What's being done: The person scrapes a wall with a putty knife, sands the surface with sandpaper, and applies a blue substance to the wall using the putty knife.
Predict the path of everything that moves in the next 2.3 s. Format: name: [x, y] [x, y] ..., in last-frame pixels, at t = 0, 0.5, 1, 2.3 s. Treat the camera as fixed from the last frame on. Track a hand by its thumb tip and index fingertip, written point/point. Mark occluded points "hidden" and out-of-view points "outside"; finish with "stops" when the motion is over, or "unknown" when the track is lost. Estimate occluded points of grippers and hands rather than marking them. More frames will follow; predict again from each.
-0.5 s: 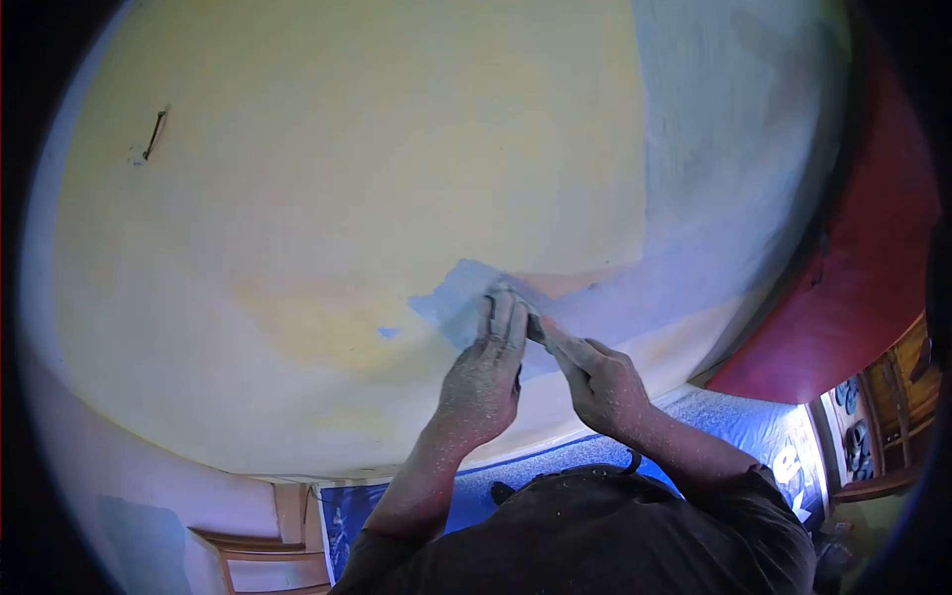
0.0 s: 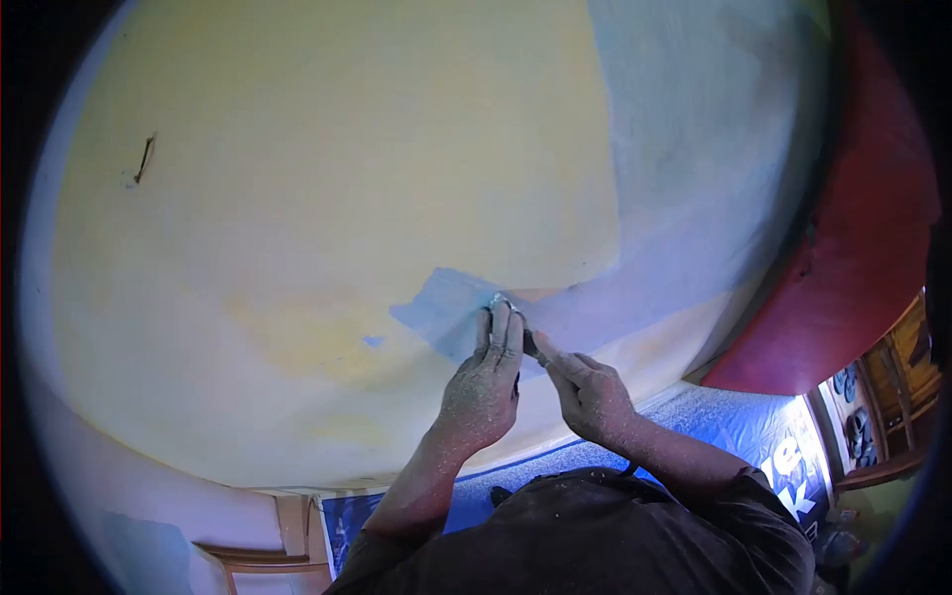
metal putty knife: [528, 341] [515, 329] [543, 344] [571, 338]
left hand: [505, 379]/[509, 314] [495, 371]/[495, 303] [517, 381]/[522, 320] [543, 377]/[554, 318]
right hand: [553, 374]/[540, 333] [549, 364]/[531, 320] [566, 374]/[555, 331] [593, 368]/[585, 333]

